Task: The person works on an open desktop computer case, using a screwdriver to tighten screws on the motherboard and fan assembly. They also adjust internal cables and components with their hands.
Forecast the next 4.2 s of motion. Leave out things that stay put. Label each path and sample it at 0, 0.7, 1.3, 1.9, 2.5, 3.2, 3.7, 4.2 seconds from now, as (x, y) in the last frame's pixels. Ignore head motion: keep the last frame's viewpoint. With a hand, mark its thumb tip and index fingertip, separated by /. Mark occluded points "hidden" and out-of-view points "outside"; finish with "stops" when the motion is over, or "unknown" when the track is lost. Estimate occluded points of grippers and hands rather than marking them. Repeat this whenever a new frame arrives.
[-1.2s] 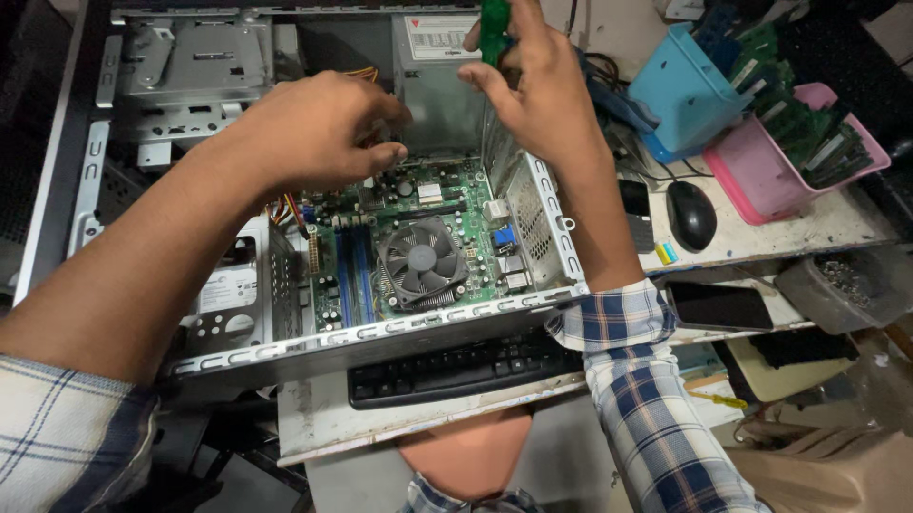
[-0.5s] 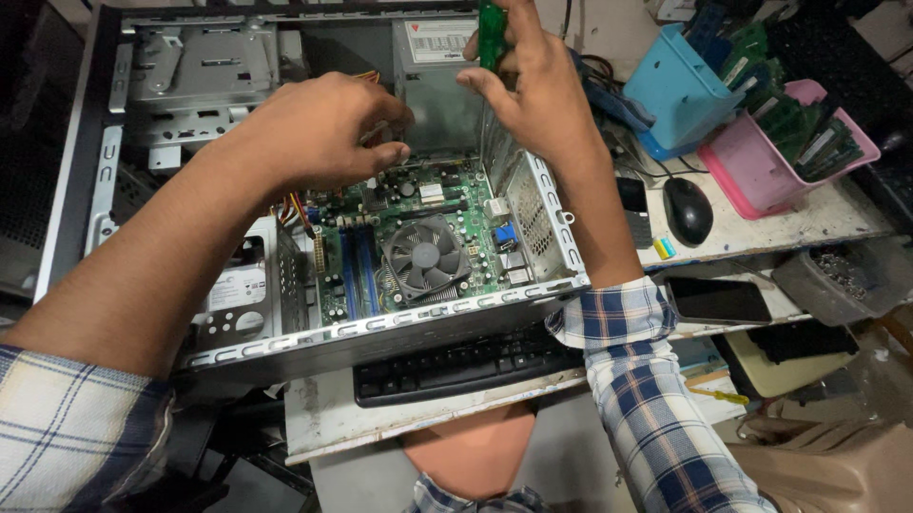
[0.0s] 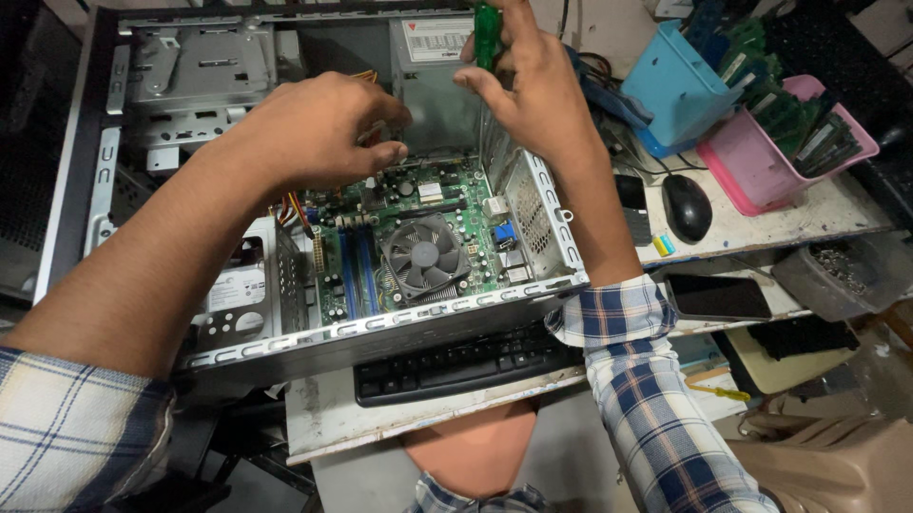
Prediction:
green-handled screwdriver: (486, 43) (485, 41) (489, 45) (490, 48) (491, 46) (500, 56) (511, 50) (504, 43)
left hand: (397, 155)/(400, 117) (395, 155)/(397, 120) (398, 156)/(402, 120) (400, 156)/(402, 120) (401, 157)/(403, 120) (394, 157)/(401, 124) (390, 150)/(391, 121) (384, 147)/(377, 120)
right hand: (458, 73)/outside (459, 71)/outside (459, 75)/outside (459, 75)/(487, 13) (465, 68)/(490, 10) (491, 46)/(498, 1) (497, 35)/outside (499, 34)/outside

